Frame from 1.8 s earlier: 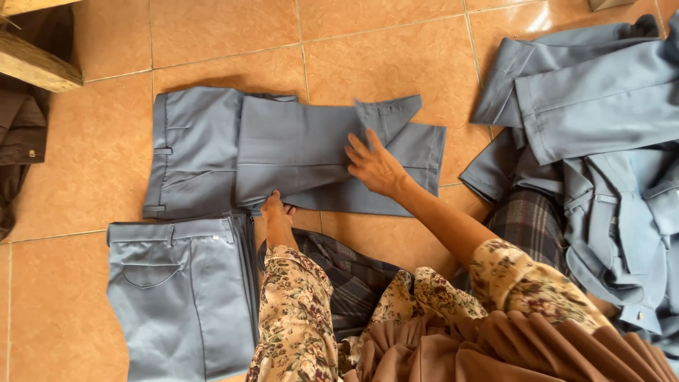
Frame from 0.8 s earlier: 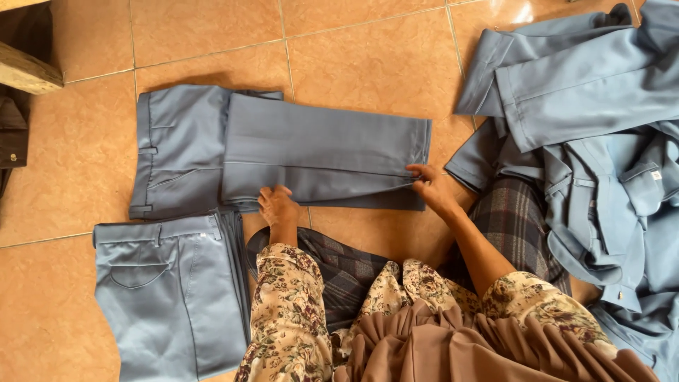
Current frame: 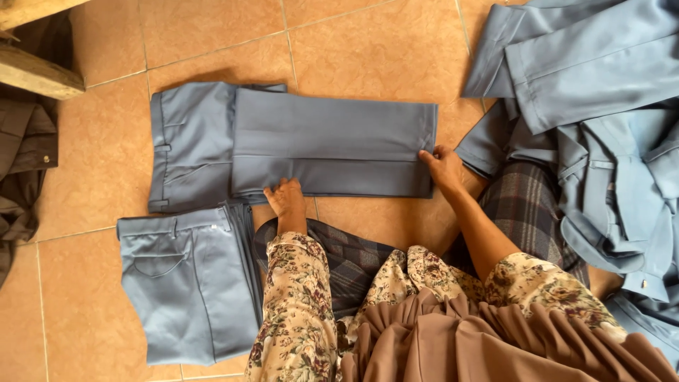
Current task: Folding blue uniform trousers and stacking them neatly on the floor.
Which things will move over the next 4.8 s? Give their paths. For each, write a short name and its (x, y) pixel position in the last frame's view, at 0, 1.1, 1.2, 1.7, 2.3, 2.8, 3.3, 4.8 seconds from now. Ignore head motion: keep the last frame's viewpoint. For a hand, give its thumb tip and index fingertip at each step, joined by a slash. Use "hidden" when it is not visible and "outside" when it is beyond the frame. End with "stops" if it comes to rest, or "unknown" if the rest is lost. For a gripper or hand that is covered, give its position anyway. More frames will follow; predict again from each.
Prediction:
blue uniform trousers: (294, 146) (295, 146) (296, 145) (347, 141) (361, 140) (327, 151) (321, 147) (387, 141)
left hand: (295, 192)/(296, 190) (309, 190)/(305, 177) (308, 185)/(297, 163) (383, 167)/(371, 155) (400, 158)/(402, 156) (328, 174)/(320, 168) (316, 179)/(308, 160) (437, 223)/(437, 225)
right hand: (420, 153)/(429, 155) (412, 160)/(434, 151) (412, 162)/(429, 157) (508, 129)/(511, 105) (438, 143)/(443, 104) (440, 144)/(446, 123) (442, 168)/(454, 166) (404, 171)/(403, 151)

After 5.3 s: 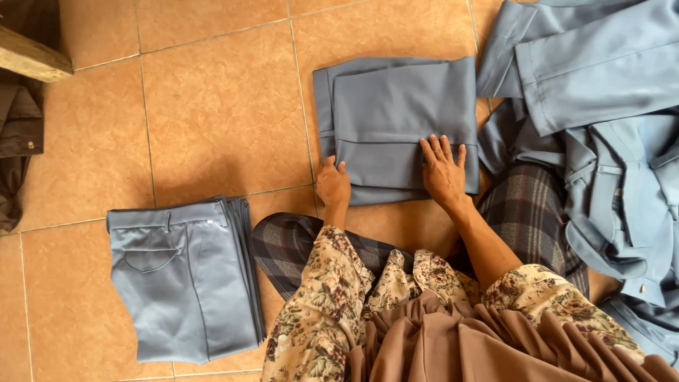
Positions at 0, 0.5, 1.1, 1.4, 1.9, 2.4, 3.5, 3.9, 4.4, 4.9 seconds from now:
blue uniform trousers: (398, 127) (396, 130) (397, 114) (397, 114) (393, 121) (398, 122) (401, 145) (384, 151) (382, 140) (395, 144)
left hand: (341, 166)/(333, 161) (358, 164)/(348, 143) (353, 161)/(344, 141) (355, 168)/(343, 147) (355, 171)/(344, 150) (356, 172)/(346, 152) (359, 180)/(333, 180) (355, 177)/(326, 173) (401, 155)/(388, 140) (367, 185)/(363, 193)
right hand: (427, 168)/(423, 141) (404, 162)/(403, 138) (450, 116)/(464, 95) (368, 125)/(368, 99) (430, 76)/(428, 57) (483, 73)/(483, 67) (420, 214)/(432, 164) (421, 214)/(413, 171) (411, 198)/(399, 192) (426, 189)/(412, 188)

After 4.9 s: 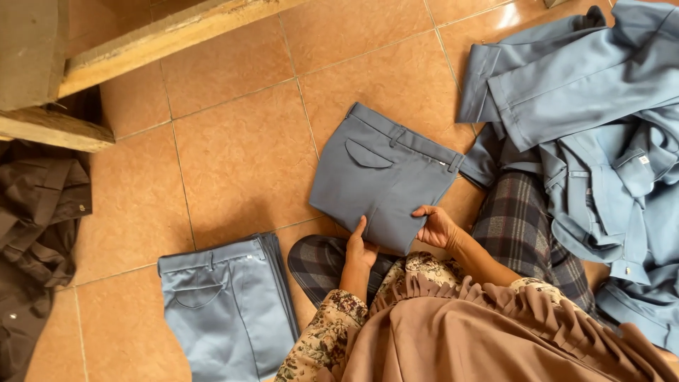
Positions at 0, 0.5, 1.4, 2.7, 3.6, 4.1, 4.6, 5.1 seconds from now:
blue uniform trousers: (384, 175) (366, 212) (207, 324) (211, 299) stops
blue uniform trousers: (589, 80) (589, 80) (589, 80) (589, 80) (589, 80) (602, 87) (533, 114) (537, 104)
left hand: (363, 213)/(360, 220) (341, 235)/(325, 227) outside (283, 224)/(261, 214) (464, 178)/(463, 159) (444, 130)/(433, 143) (345, 190)/(335, 194) (438, 166)/(428, 153)
right hand: (416, 212)/(405, 211) (417, 171)/(421, 172) (232, 277)/(241, 253) (299, 215)/(295, 192) (498, 157)/(507, 128) (452, 151)/(451, 149) (601, 103)/(662, 108) (507, 131)/(525, 106)

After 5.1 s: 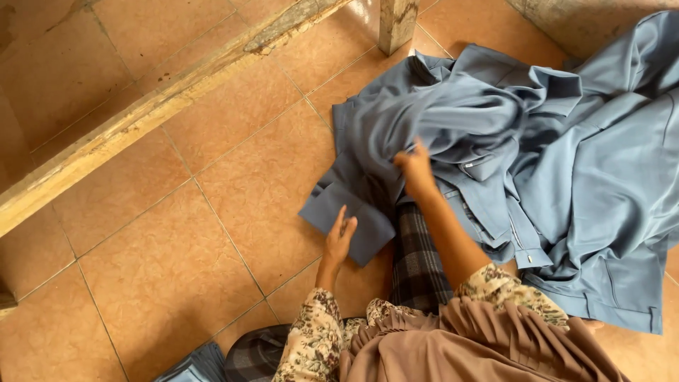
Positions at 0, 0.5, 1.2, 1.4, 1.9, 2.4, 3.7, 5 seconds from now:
blue uniform trousers: (408, 138) (318, 230) (354, 235) (357, 239) (316, 263) (310, 296) (275, 300) (289, 307)
left hand: (351, 220)/(341, 208) (298, 260)/(273, 263) (318, 293)/(331, 293) (335, 291)/(333, 278) (235, 318)/(232, 308) outside outside outside
right hand: (399, 165)/(404, 137) (341, 311)/(326, 297) (359, 238)/(362, 210) (365, 247)/(363, 219) (336, 334)/(319, 293) (259, 334)/(251, 327) (179, 375)/outside (335, 277)/(320, 277)

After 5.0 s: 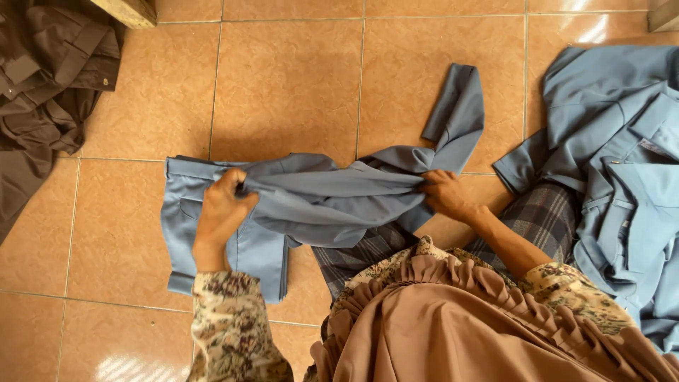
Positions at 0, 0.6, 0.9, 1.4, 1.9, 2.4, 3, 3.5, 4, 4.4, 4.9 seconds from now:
blue uniform trousers: (345, 196) (406, 99) (372, 131) (371, 133) (354, 117) (363, 135) (365, 136) (366, 129) (365, 130) (379, 127) (445, 135)
left hand: (254, 198)/(248, 188) (283, 118)/(298, 112) (280, 153)/(280, 147) (368, 143)/(366, 158) (275, 87)/(282, 100) (248, 139)/(253, 142) (363, 175)/(354, 157) (356, 177)/(348, 154) (353, 178)/(350, 158) (356, 180)/(355, 152) (426, 220)/(457, 195)
right hand: (429, 196)/(418, 187) (516, 151)/(515, 156) (410, 182)/(414, 187) (402, 193)/(399, 166) (463, 150)/(463, 140) (475, 198)/(468, 193) (461, 162)/(477, 158) (480, 138)/(488, 134) (459, 158)/(482, 156) (493, 137)/(504, 138) (644, 122)/(643, 110)

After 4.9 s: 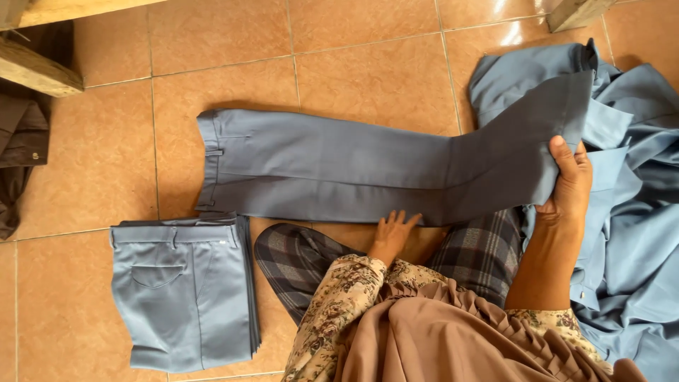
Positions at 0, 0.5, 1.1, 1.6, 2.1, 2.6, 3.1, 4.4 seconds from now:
blue uniform trousers: (387, 170) (339, 166) (338, 166) (335, 169) (372, 162) (365, 170) (371, 169) (364, 168)
left hand: (392, 242)/(418, 214) (320, 197)/(331, 202) (334, 197)/(331, 199) (329, 206)/(325, 203) (370, 225)/(370, 190) (417, 244)/(405, 244) (320, 196)/(303, 184) (386, 201)/(385, 200)
right hand: (557, 141)/(555, 130) (386, 179)/(388, 171) (435, 196)/(441, 185) (440, 194)/(458, 178) (484, 168)/(487, 156) (351, 184)/(356, 159) (373, 227)/(383, 191) (389, 216)/(390, 211)

